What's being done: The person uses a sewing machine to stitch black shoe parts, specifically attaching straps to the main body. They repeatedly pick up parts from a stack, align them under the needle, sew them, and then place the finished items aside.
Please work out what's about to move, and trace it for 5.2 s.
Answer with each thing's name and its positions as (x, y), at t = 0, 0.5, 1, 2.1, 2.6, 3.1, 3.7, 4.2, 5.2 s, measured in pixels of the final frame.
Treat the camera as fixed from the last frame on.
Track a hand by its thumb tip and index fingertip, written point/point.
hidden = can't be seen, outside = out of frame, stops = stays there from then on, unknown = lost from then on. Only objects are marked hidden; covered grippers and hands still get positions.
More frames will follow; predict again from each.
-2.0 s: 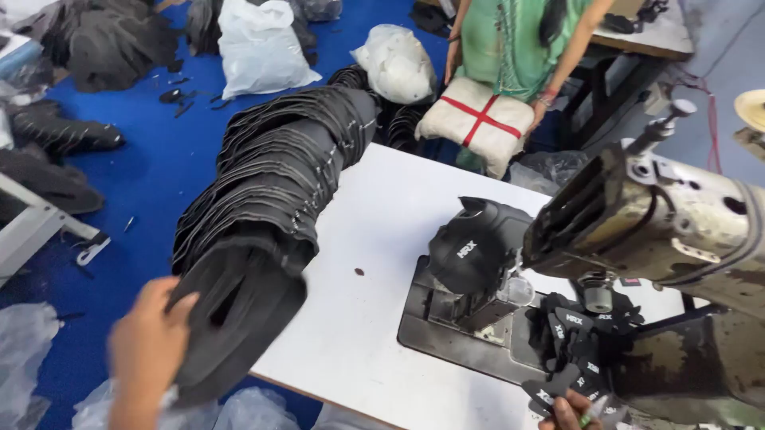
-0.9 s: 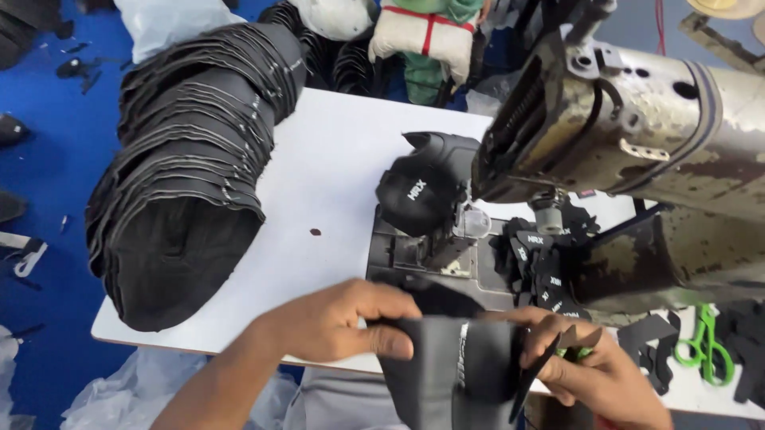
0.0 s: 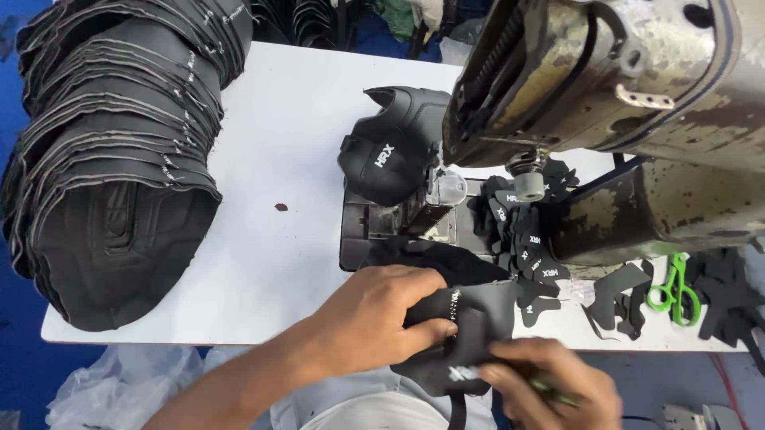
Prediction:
black shoe upper with strap: (454, 320) (454, 317) (449, 319) (431, 316) (432, 318) (433, 317) (434, 315) (429, 260) (428, 227)
black HRX logo patch: (464, 362) (453, 344) (449, 333) (436, 327) (437, 328) (437, 328) (434, 326) (428, 263) (432, 222)
green thread snips: (550, 392) (523, 350) (545, 297) (503, 288) (504, 290) (507, 291) (504, 294) (492, 229) (500, 192)
left hand: (449, 333)/(437, 297) (446, 331)/(433, 310) (443, 313)/(429, 306) (434, 312)/(425, 295) (434, 311)/(427, 295) (435, 313)/(430, 295) (430, 306)/(425, 296) (425, 232)/(415, 242) (427, 197)/(423, 209)
right hand: (497, 369)/(507, 349) (470, 351)/(478, 346) (500, 310)/(510, 265) (463, 336)/(478, 276) (464, 335)/(483, 274) (462, 332)/(481, 280) (459, 327)/(483, 281) (456, 264)/(483, 220) (475, 221)/(456, 207)

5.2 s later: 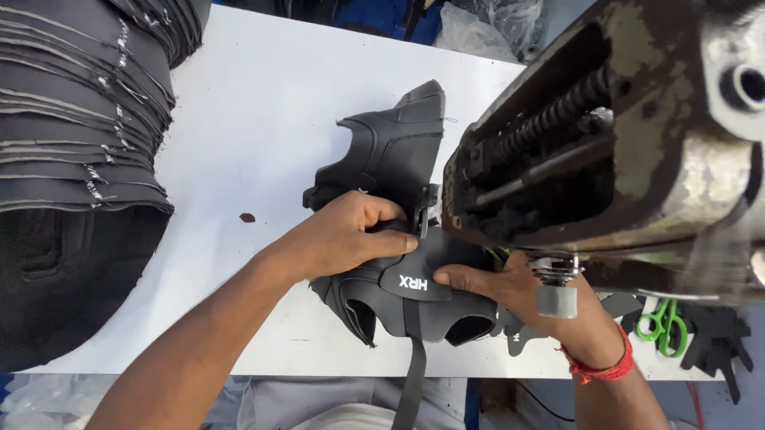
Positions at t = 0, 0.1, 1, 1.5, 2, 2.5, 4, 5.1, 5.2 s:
black shoe upper with strap: (409, 284) (408, 284) (426, 269) (408, 274) (390, 273) (395, 279) (396, 257) (392, 250) (392, 250)
black HRX logo patch: (414, 278) (413, 276) (410, 249) (400, 245) (401, 237) (403, 225) (394, 233) (385, 221) (386, 223)
green thread snips: (500, 254) (495, 252) hidden hidden (487, 249) (484, 264) (483, 307) (477, 294) (480, 296)
left hand: (411, 246)/(404, 254) (412, 243)/(407, 251) (402, 247)/(411, 223) (379, 272)/(360, 193) (400, 259)/(351, 167) (404, 248)/(383, 155) (396, 263)/(346, 212) (392, 181)/(382, 194) (396, 183)/(385, 197)
right hand: (465, 284)/(444, 267) (447, 275)/(451, 252) (443, 264)/(449, 237) (466, 265)/(433, 241) (475, 275)/(440, 246) (448, 263)/(459, 250) (470, 282)/(461, 253) (467, 272)/(460, 245) (469, 272)/(464, 247)

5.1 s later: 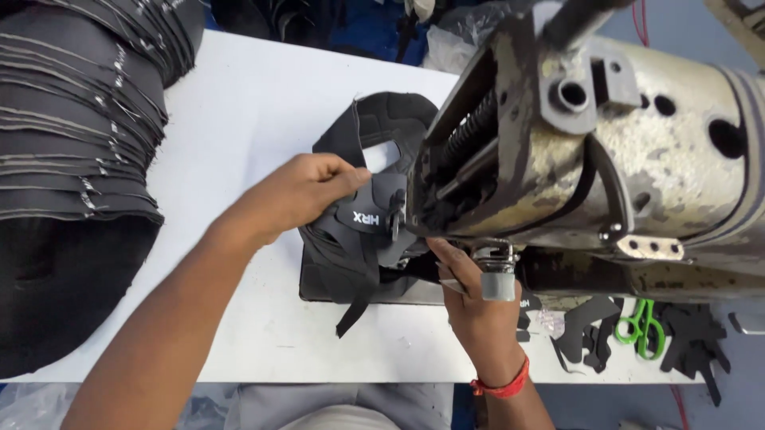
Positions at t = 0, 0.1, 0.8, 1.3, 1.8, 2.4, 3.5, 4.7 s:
black shoe upper with strap: (359, 233) (359, 233) (322, 299) (322, 299) (322, 299) (381, 289) (367, 279) (371, 281)
black shoe upper with strap: (377, 131) (377, 131) (250, 195) (174, 188) (203, 37) hidden hidden hidden
black HRX logo patch: (367, 219) (368, 220) (370, 256) (370, 256) (370, 256) (376, 268) (370, 264) (378, 260)
green thread snips: (453, 284) (455, 285) (489, 339) (430, 335) (369, 331) (539, 296) (454, 262) (458, 265)
left hand: (369, 179)/(364, 193) (374, 181)/(367, 197) (296, 235)/(276, 215) (266, 244)/(241, 220) (247, 212)/(203, 125) (363, 298)/(373, 241) (369, 257)/(369, 257) (361, 271)/(367, 245)
right hand: (444, 264)/(435, 238) (445, 264)/(438, 240) (476, 342)/(490, 310) (309, 249)/(348, 242) (337, 331)/(374, 302) (491, 298)/(484, 269) (403, 275)/(426, 270) (414, 268)/(420, 265)

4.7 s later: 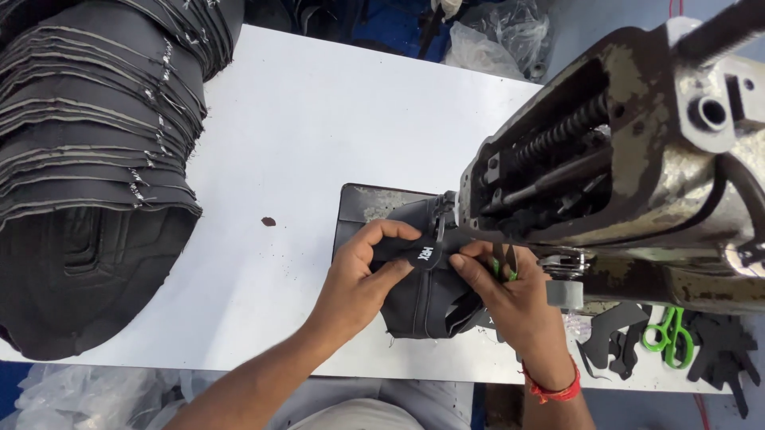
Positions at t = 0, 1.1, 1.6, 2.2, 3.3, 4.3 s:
black shoe upper with strap: (424, 275) (429, 271) (430, 277) (429, 273) (424, 261) (422, 236)
black HRX logo patch: (423, 254) (421, 257) (424, 259) (420, 257) (425, 252) (426, 229)
green thread snips: (503, 263) (508, 273) (522, 268) (523, 265) (503, 262) (513, 272)
left hand: (409, 265)/(416, 239) (424, 262)/(414, 241) (422, 266)/(415, 242) (410, 268)/(410, 241) (425, 254)/(423, 250) (422, 236)/(419, 221)
right hand: (459, 264)/(463, 261) (508, 261)/(500, 251) (474, 260)/(475, 260) (495, 253)/(489, 246) (454, 260)/(468, 237) (477, 264)/(482, 240)

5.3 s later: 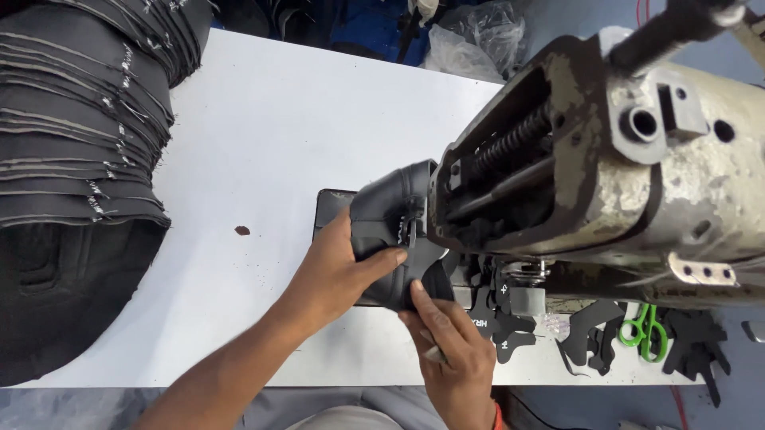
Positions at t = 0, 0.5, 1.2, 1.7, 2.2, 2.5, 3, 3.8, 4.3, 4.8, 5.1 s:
black shoe upper with strap: (397, 236) (382, 215) (388, 210) (383, 246) (375, 250) (378, 251) (376, 251) (397, 235) (384, 223) (400, 208) (395, 204)
black HRX logo patch: (403, 231) (395, 205) (402, 202) (382, 243) (385, 242) (384, 245) (386, 247) hidden hidden (421, 195) (405, 196)
green thread snips: (433, 349) (444, 316) (428, 318) (436, 325) (432, 324) (439, 318) (446, 319) hidden hidden hidden hidden
left hand: (404, 256)/(393, 215) (397, 237)/(387, 191) (382, 208)/(371, 220) (373, 239)/(374, 189) (376, 255)/(391, 200) (378, 261)/(385, 217) (383, 259)/(386, 215) (406, 228)/(415, 192) (411, 206)/(428, 176) (443, 178)/(438, 155) (401, 137)/(399, 139)
right hand: (405, 318)/(414, 284) (421, 294)/(422, 253) (415, 291)/(419, 250) (415, 297)/(418, 262) (420, 293)/(419, 259) (435, 289)/(423, 255) (451, 289)/(427, 252) (458, 273)/(443, 243) (456, 278)/(444, 246) (426, 365)/(422, 339) (504, 300)/(499, 273)

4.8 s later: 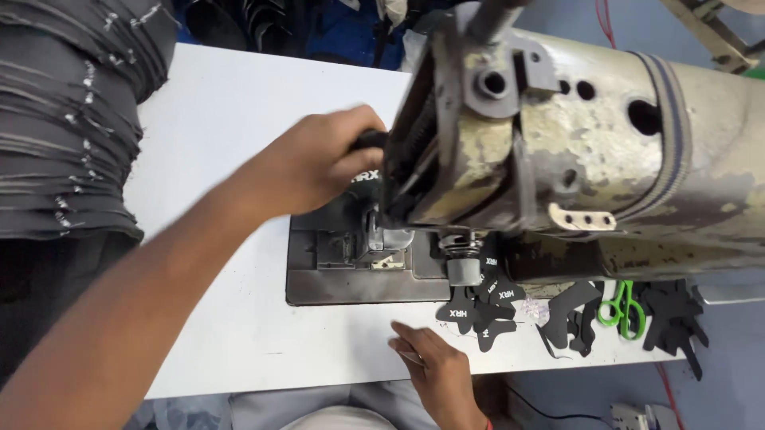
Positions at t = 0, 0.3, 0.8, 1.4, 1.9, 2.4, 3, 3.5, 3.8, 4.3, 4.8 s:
black shoe upper with strap: (347, 191) (339, 187) (320, 193) stops
black shoe upper with strap: hidden hidden (6, 319) (34, 316) (43, 317) (102, 404) (299, 345) (381, 390) (386, 379) (389, 370) (385, 372)
black HRX logo patch: (365, 177) (346, 178) (326, 188) stops
black HRX logo patch: hidden hidden hidden (462, 309) (413, 329) (457, 338) (488, 340) (461, 384) (465, 367) (387, 405) (381, 410)
green thread snips: hidden hidden hidden (515, 319) (464, 334) (498, 347) (536, 361) (530, 362) (530, 373) (454, 415) (456, 396)
left hand: (382, 158)/(377, 138) (332, 121)/(337, 126) outside outside outside outside (297, 394)/(289, 366) outside/(336, 385) (356, 427)/(349, 376) (365, 400)/(369, 363) (374, 405)/(365, 381)
right hand: (406, 349)/(398, 324) (477, 278)/(468, 252) (485, 237)/(486, 224) (477, 309)/(487, 304) (426, 331)/(426, 317) (464, 342)/(465, 331) (497, 352)/(495, 351) (479, 362)/(476, 359) (485, 361)/(485, 362) (404, 406)/(429, 396) (399, 396)/(432, 397)

